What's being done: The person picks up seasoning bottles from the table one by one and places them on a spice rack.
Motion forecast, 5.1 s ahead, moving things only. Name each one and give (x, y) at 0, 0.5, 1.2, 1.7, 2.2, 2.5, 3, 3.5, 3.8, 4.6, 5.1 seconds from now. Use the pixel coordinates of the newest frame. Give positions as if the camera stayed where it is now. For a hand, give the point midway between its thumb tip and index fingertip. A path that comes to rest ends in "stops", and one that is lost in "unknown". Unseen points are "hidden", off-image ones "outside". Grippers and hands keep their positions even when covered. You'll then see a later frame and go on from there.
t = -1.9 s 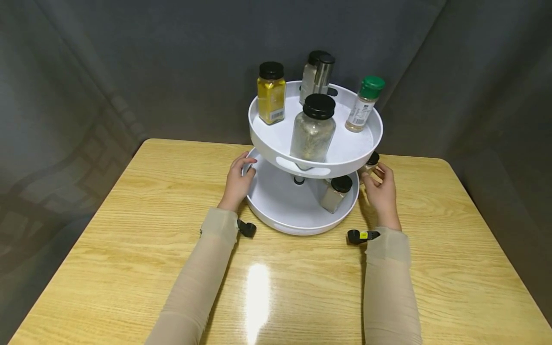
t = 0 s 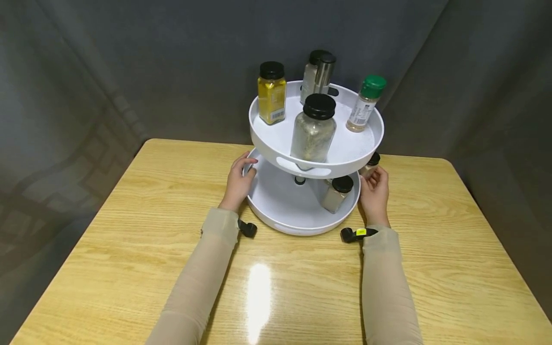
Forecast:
small square glass spice jar with black lid and beige powder: (368, 169) (369, 170) (370, 172) (370, 173) (370, 176) (374, 176) (378, 177) (374, 184) (369, 190) (351, 198) (332, 203)
right hand: (373, 172) (374, 175) (375, 169) (374, 173) (375, 178) (381, 177) (387, 178) (388, 188) (384, 195) (361, 202) (339, 203)

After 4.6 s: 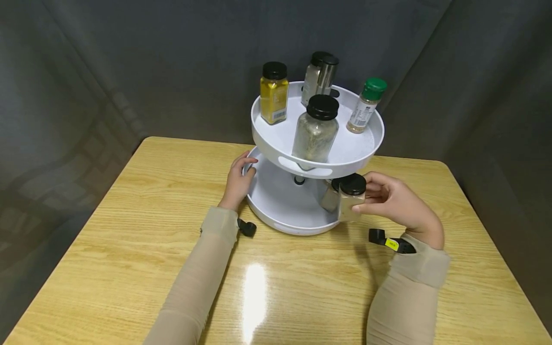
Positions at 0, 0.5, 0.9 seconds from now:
small square glass spice jar with black lid and beige powder: (351, 198) (332, 203) (317, 203)
right hand: (360, 202) (339, 203) (321, 203)

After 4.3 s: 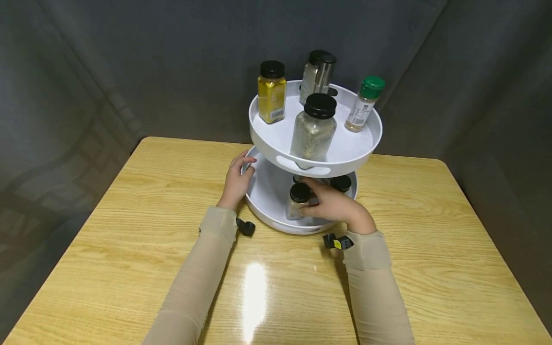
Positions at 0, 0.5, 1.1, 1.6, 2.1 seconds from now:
right hand: (304, 195) (309, 196) (324, 192) (348, 180) unknown

